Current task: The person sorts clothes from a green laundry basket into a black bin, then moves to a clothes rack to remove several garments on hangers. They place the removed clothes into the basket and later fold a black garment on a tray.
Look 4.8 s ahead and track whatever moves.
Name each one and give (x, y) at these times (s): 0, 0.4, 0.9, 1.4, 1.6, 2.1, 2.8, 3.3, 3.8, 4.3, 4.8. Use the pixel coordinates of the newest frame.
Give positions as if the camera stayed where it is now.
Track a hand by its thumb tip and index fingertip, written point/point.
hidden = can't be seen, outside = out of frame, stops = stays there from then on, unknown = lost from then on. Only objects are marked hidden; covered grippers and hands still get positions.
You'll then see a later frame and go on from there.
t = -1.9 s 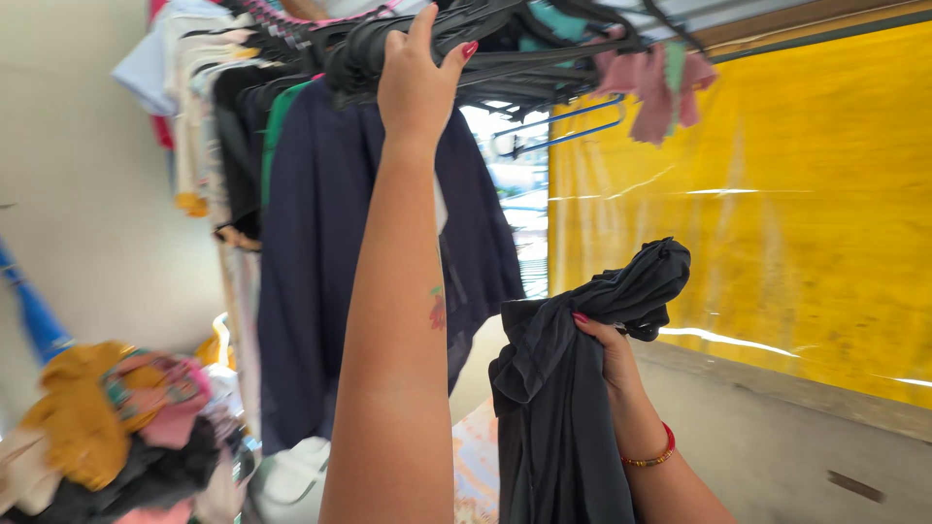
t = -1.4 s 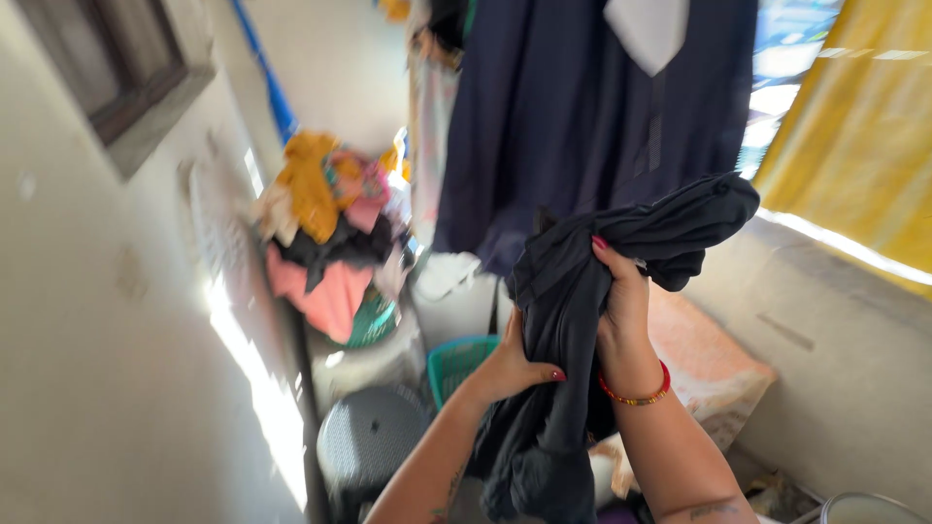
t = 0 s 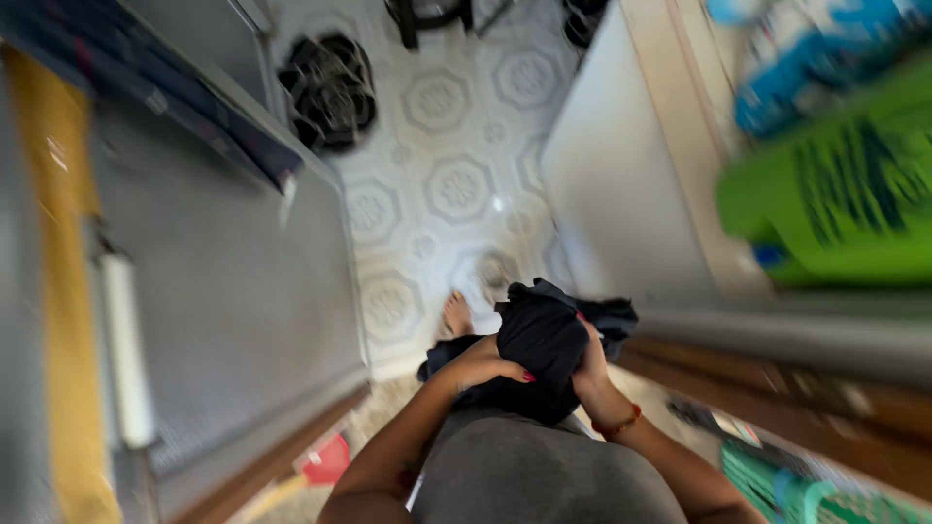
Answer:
black garment: (539, 346) (436, 143) outside outside outside outside outside outside outside outside outside
left hand: (523, 377)/(534, 346) (415, 176)/(419, 144) outside outside outside outside outside outside outside outside outside
right hand: (575, 317)/(549, 312) (481, 102)/(463, 110) outside outside outside outside outside outside outside outside outside

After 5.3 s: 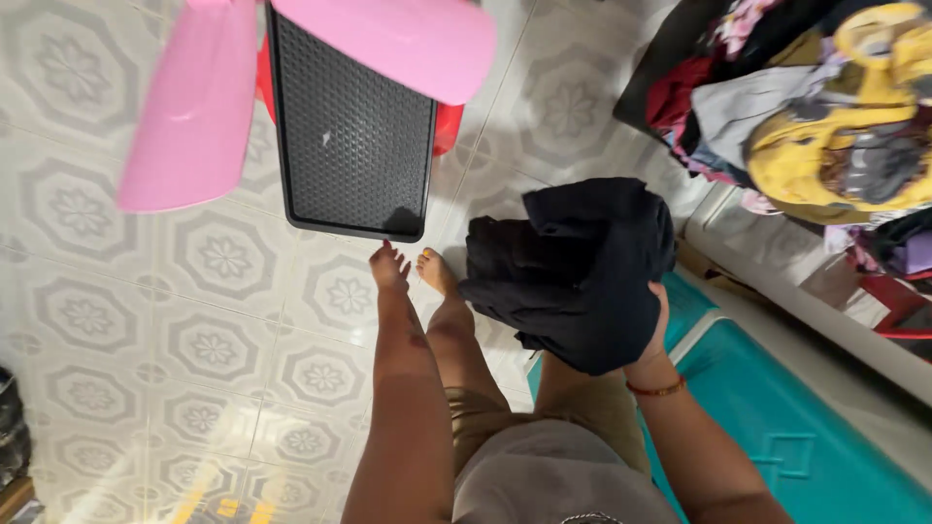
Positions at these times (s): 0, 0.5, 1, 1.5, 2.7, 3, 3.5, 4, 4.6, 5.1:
black garment: (582, 274) (561, 312) (683, 385) (779, 438) outside outside (868, 100) (836, 101) (877, 99) (883, 104)
black plastic tray: (354, 128) (358, 135) (347, 291) outside outside (920, 114) (845, 107) (814, 118) (926, 102) (863, 103)
left hand: (386, 234)/(390, 238) (380, 224)/(399, 222) (317, 397)/(331, 377) (708, 302)/(684, 251) (767, 125)/(743, 113) (754, 126)/(729, 115) (704, 124)/(693, 106) (685, 128)/(676, 112) (766, 108)/(767, 49) (886, 81)/(874, 51)
right hand: (650, 281)/(611, 258) (626, 330)/(598, 301) (759, 408)/(725, 363) (834, 437)/(792, 394) outside outside (827, 112)/(921, 83) (796, 121)/(867, 102) (892, 171)/outside (836, 178)/(854, 200)

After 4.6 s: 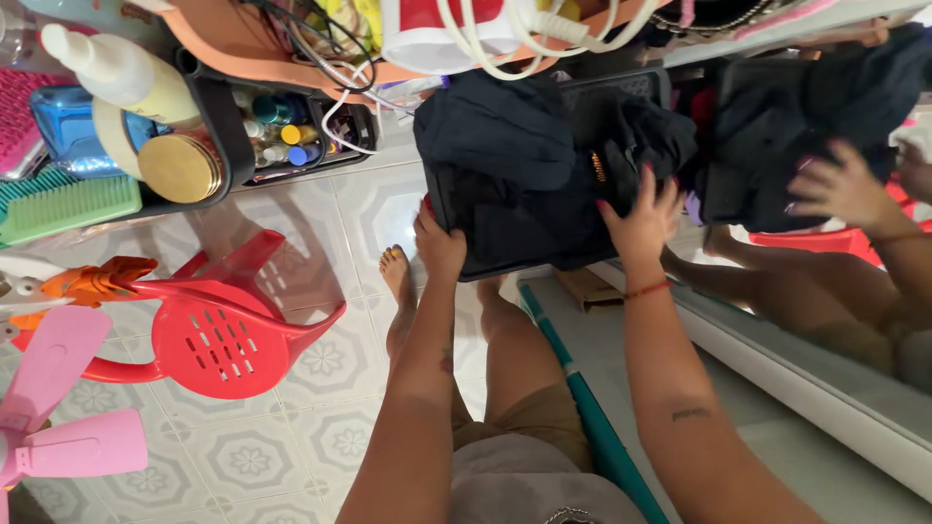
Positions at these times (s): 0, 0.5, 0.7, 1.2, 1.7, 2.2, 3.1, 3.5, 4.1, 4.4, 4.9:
black garment: (542, 167) (552, 166) (545, 184) (539, 174) (539, 174) (473, 243) hidden hidden hidden hidden hidden
black plastic tray: (550, 175) (547, 164) (545, 162) (553, 169) (548, 171) (514, 260) hidden hidden hidden hidden hidden
left hand: (456, 229)/(423, 197) (525, 165)/(508, 144) (531, 215)/(507, 191) (521, 206)/(506, 160) (511, 238)/(505, 203) (342, 492)/(331, 477) outside outside outside outside outside
right hand: (594, 210)/(643, 169) (583, 215)/(624, 213) (597, 196)/(620, 197) (594, 201)/(634, 199) (594, 236)/(637, 204) (471, 335)/(478, 294) outside outside outside outside outside

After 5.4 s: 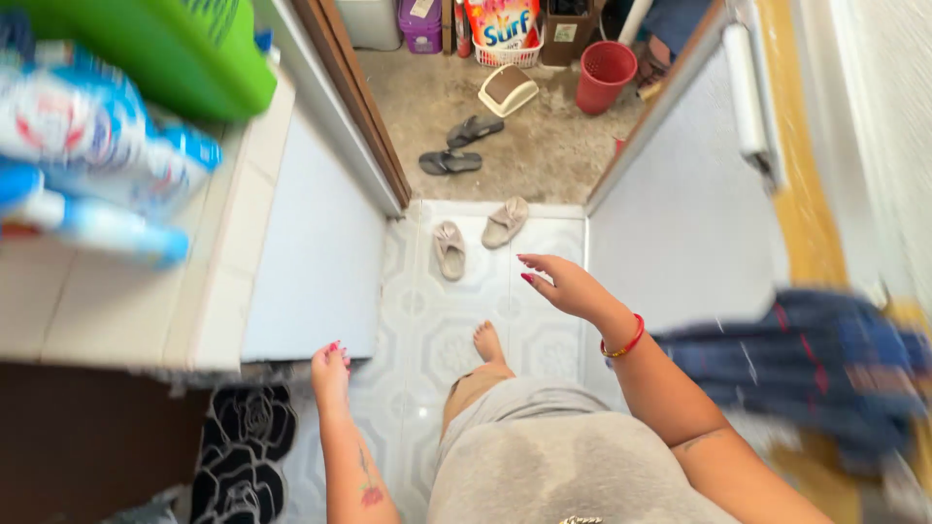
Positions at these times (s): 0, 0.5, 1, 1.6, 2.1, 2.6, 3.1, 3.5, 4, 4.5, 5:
left hand: (338, 338)/(338, 334) outside outside outside outside outside outside outside outside outside outside
right hand: (532, 280)/(524, 259) (596, 59)/(589, 55) outside outside outside outside outside outside outside outside outside

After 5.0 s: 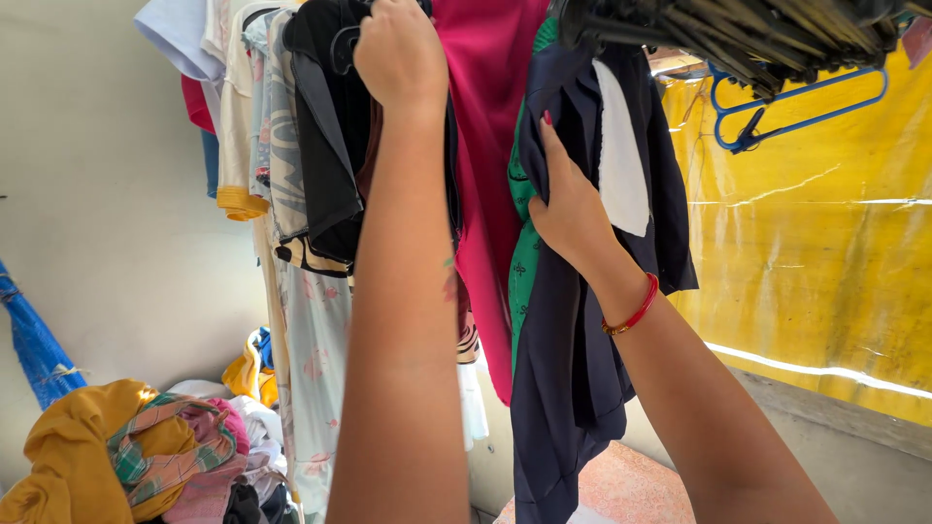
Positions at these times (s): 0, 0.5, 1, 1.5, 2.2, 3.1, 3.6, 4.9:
pink and dark tops on hangers: (481, 182) (376, 428) (384, 444) (473, 418) (468, 493) outside outside (536, 285)
navy jacket and green top on hangers: (582, 284) (540, 265) (540, 265) (610, 252) (465, 259) (405, 517) outside (459, 241)
left hand: (411, 11)/(403, 18) (342, 299)/(322, 298) (416, 202)/(371, 193) (496, 64)/(466, 59) (356, 193)/(340, 191) (379, 493)/(371, 472) outside unknown
right hand: (541, 199)/(553, 115) (392, 221)/(415, 171) (395, 213)/(393, 205) (445, 270)/(442, 257) (460, 360)/(442, 334) (570, 486)/(564, 454) (525, 516)/(535, 453) (482, 188)/(511, 149)

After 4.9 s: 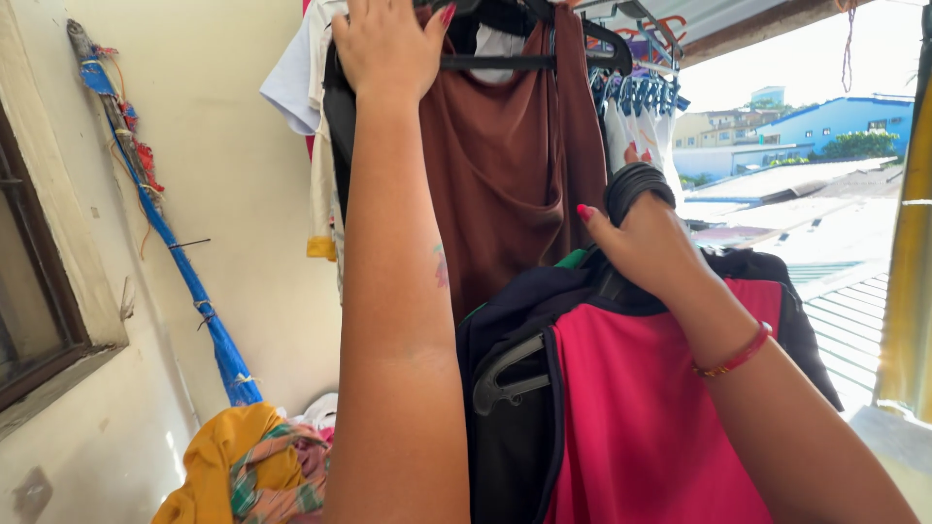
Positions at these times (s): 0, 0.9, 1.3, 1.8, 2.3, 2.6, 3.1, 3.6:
pink and dark tops on hangers: (648, 415) (644, 377) (612, 426) outside outside outside outside (592, 436)
navy jacket and green top on hangers: (517, 313) (511, 290) (459, 383) outside outside outside outside (466, 379)
brown and black tops on hangers: hidden (483, 151) (437, 225) (379, 474) outside outside outside (459, 327)
right hand: (585, 212)/(635, 147) (587, 178)/(627, 119) (548, 226)/(586, 155) (448, 440)/(471, 361) outside/(483, 510) (470, 522)/(473, 491) (518, 449)/(513, 419) (560, 240)/(579, 228)

